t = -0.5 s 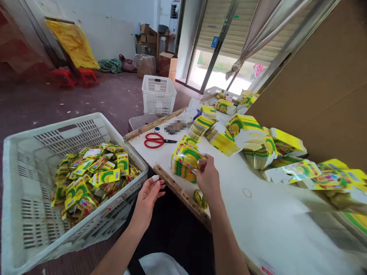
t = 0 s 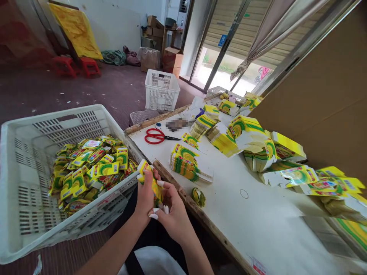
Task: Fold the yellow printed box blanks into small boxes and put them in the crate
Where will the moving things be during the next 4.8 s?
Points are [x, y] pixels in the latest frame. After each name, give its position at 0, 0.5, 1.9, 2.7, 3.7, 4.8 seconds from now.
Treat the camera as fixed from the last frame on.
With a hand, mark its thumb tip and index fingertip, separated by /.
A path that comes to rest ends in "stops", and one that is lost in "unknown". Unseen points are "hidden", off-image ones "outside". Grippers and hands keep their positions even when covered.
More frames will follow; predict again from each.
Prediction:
yellow printed box: [150, 182] [174, 179] [170, 191] [126, 168] hidden hidden
yellow printed box: [188, 154] [188, 154] [188, 154] [188, 154] [155, 185] [182, 194]
left hand: [145, 167]/[155, 175] [149, 174]/[150, 165] [166, 203]/[168, 184] [128, 165]/[137, 166] [154, 175]/[154, 174] [176, 207]/[176, 184]
right hand: [149, 209]/[156, 186] [190, 190]/[181, 183] [177, 202]/[176, 178] [193, 170]/[202, 155] [160, 201]/[161, 189] [191, 196]/[214, 174]

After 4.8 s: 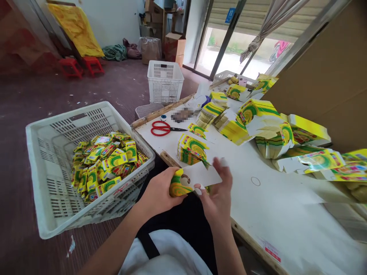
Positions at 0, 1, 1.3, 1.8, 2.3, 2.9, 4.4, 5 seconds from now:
yellow printed box: [188, 180] [182, 182] [180, 180] [178, 181] [165, 163] hidden hidden hidden
yellow printed box: [195, 147] [195, 147] [195, 147] [195, 147] [195, 147] [194, 144] [172, 174] [187, 180]
left hand: [184, 194]/[182, 172] [181, 193]/[179, 170] [173, 191]/[178, 173] [173, 192]/[179, 175] [168, 175]/[164, 160] [169, 167]/[168, 165] [168, 167]/[171, 166] [190, 199]/[184, 171]
right hand: [198, 182]/[220, 160] [184, 188]/[180, 170] [192, 184]/[190, 167] [188, 190]/[177, 180] unknown

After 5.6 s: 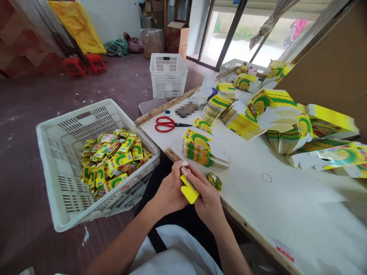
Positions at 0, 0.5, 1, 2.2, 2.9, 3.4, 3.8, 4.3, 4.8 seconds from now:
yellow printed box: [189, 189] [187, 182] [150, 159] hidden hidden hidden hidden hidden hidden
yellow printed box: [199, 141] [199, 141] [199, 141] [173, 171] [180, 170] [193, 182] [189, 180] [184, 177] [183, 177]
left hand: [193, 190]/[188, 168] [184, 193]/[188, 173] [152, 160]/[155, 153] [172, 166]/[173, 165] [184, 183]/[169, 149] [195, 195]/[190, 168] [190, 189]/[191, 171] [181, 188]/[182, 169] [186, 189]/[183, 162]
right hand: [189, 185]/[183, 168] [194, 189]/[183, 180] [202, 162]/[210, 145] [172, 190]/[179, 174] [199, 177]/[188, 178] [198, 175]/[211, 157] [186, 181]/[182, 163] [188, 185]/[176, 174] [185, 187]/[183, 168]

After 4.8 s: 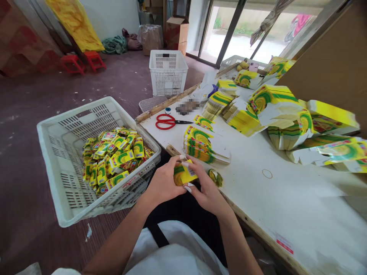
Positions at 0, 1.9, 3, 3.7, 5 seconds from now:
yellow printed box: [198, 136] [174, 166] [193, 167] [196, 174] [193, 173]
left hand: [188, 185]/[184, 158] [168, 161]/[173, 160] [196, 186]/[185, 163] [200, 190]/[193, 163] [194, 186]/[189, 168]
right hand: [186, 183]/[184, 164] [178, 180]/[180, 166] [203, 166]/[221, 146] [201, 164]/[182, 158] [205, 168]/[188, 161]

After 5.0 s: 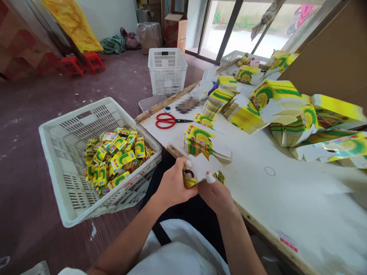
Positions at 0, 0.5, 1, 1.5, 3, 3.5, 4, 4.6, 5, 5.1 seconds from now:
yellow printed box: [194, 173] [194, 174] [195, 175] [190, 176] [169, 159] [122, 159] stops
yellow printed box: [200, 134] [200, 134] [200, 134] [200, 134] [200, 134] [200, 133] [162, 164] [178, 165] [182, 165] [186, 170]
left hand: [195, 185]/[189, 167] [193, 184]/[191, 161] [196, 188]/[195, 164] [194, 183]/[197, 171] [175, 163]/[168, 151] [152, 152]/[160, 155] [149, 152]/[168, 154] [173, 161]/[175, 162] [190, 188]/[181, 153] [191, 189]/[187, 163]
right hand: [206, 167]/[188, 160] [196, 163]/[189, 153] [201, 160]/[184, 156] [193, 177]/[183, 159] [193, 172]/[200, 150] [209, 148]/[209, 135] [170, 188]/[176, 167] [189, 173]/[186, 171] [193, 174]/[182, 177] [194, 176]/[188, 165]

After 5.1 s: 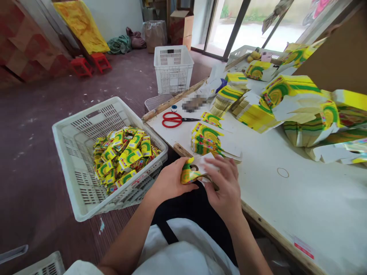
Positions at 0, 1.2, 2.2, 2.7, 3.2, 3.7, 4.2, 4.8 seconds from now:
yellow printed box: [194, 170] [199, 173] [159, 148] [108, 152] stops
yellow printed box: [208, 132] [208, 132] [208, 132] [206, 134] [208, 134] [164, 161] [186, 165] [196, 169]
left hand: [198, 189]/[194, 163] [197, 184]/[195, 162] [166, 152]/[163, 147] [169, 153]/[173, 155] [179, 159]/[179, 159] [157, 150]/[169, 154] [179, 158]/[180, 156] [199, 185]/[193, 160]
right hand: [201, 175]/[196, 164] [205, 174]/[197, 157] [203, 161]/[215, 139] [218, 148]/[216, 133] [218, 147]/[220, 131] [174, 187]/[179, 165] [196, 171]/[193, 169] [206, 171]/[230, 144]

